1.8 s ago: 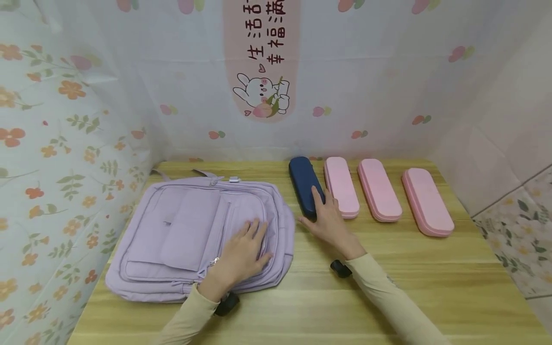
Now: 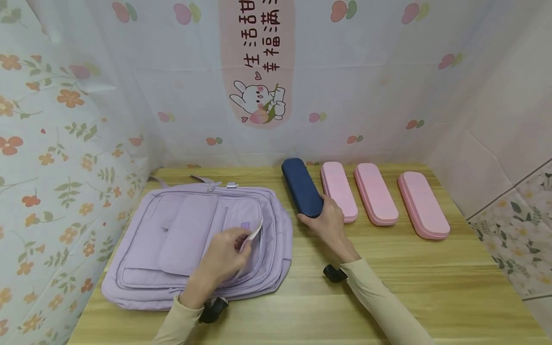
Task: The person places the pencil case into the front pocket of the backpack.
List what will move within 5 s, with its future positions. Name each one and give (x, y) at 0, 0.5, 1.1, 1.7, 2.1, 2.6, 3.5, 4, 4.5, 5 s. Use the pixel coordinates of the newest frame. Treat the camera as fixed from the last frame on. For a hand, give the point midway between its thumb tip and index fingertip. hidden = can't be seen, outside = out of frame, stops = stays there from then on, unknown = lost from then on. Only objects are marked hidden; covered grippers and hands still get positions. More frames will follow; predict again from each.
navy blue pencil case: (302, 188) (299, 189) (295, 193) (275, 208) (262, 227) (251, 237) (237, 245) (229, 247) (224, 247) (224, 246)
left hand: (252, 241) (239, 231) (215, 222) (198, 218) (194, 218) stops
right hand: (313, 205) (311, 207) (310, 210) (297, 226) (288, 237) (281, 240) (261, 245) (252, 247) (245, 247) (241, 246)

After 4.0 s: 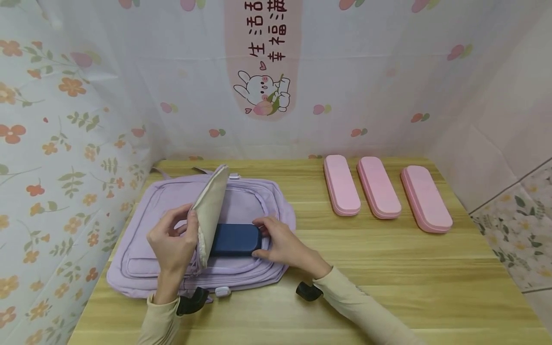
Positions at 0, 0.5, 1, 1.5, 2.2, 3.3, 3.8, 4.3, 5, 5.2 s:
pink pencil case: (342, 184) (342, 184) (342, 184) (342, 184) (342, 184) (341, 183) (340, 183) (342, 183) (325, 182) (321, 183)
left hand: (194, 208) (195, 209) (196, 209) (195, 210) (196, 213) (203, 212) (202, 212) (202, 213) stops
right hand: (256, 240) (249, 239) (245, 238) (263, 220) (308, 197) (347, 198) (350, 201) (352, 201) (337, 201) (333, 202)

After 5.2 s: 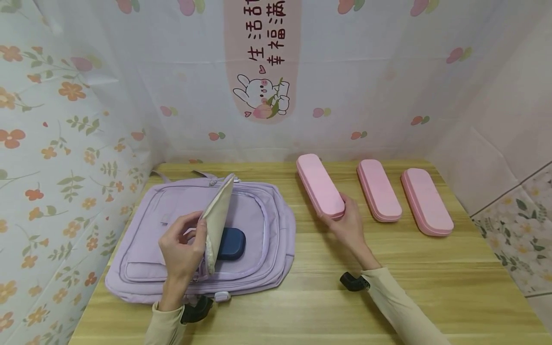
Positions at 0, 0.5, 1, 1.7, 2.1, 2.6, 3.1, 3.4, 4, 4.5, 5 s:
pink pencil case: (321, 186) (310, 189) (297, 193) (275, 207) (266, 214) (255, 210) (247, 210) (243, 210) (238, 212) (239, 214) (241, 215)
right hand: (333, 205) (324, 207) (315, 211) (301, 221) (299, 217) (284, 209) (267, 210) (260, 210) (249, 213) (254, 210) (277, 198)

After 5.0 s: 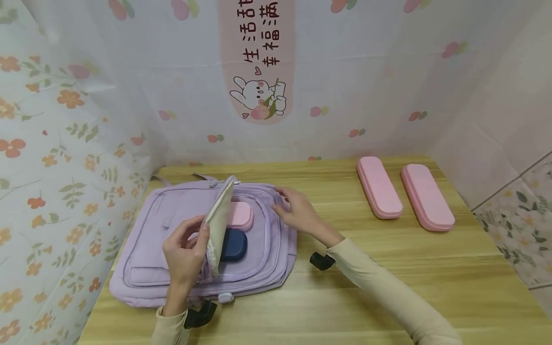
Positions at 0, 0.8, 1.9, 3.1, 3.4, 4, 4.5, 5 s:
pink pencil case: (379, 187) (379, 187) (379, 187) (378, 187) (375, 187) (352, 186) (334, 189) (317, 195)
right hand: (276, 198) (317, 190) (378, 198) (391, 206) (388, 207) (370, 205) (357, 208) (343, 212)

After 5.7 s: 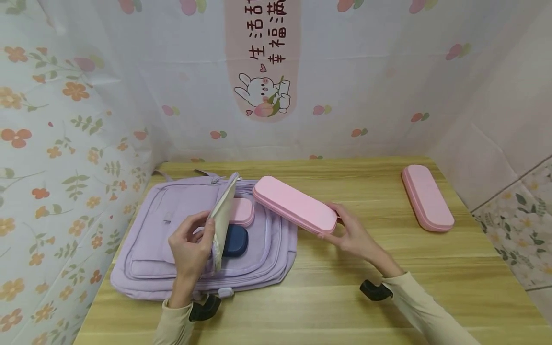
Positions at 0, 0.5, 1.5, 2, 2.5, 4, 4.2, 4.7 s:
pink pencil case: (295, 206) (278, 223) (261, 227) (250, 228) (245, 229) (251, 227) stops
left hand: (214, 217) (211, 214) (219, 210) (221, 211) (223, 212) (230, 215) (232, 217) (236, 219)
right hand: (324, 222) (314, 233) (293, 229) (278, 230) (268, 232) (280, 223) (286, 219) (312, 202)

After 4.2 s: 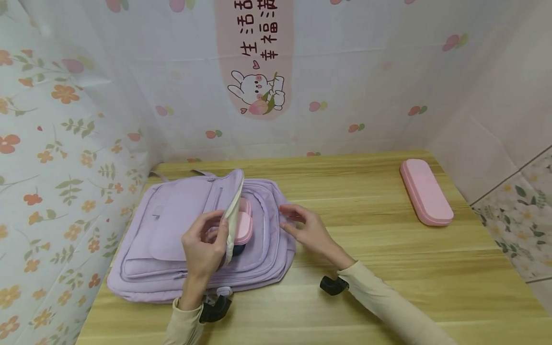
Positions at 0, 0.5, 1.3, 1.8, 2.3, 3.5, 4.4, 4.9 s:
pink pencil case: (426, 192) (426, 192) (426, 192) (426, 192) (424, 189) (426, 190) (396, 188) (370, 185)
left hand: (227, 217) (232, 219) stops
right hand: (283, 218) (309, 200) (361, 189) (404, 192) (434, 202) (443, 214) (416, 208) (393, 206)

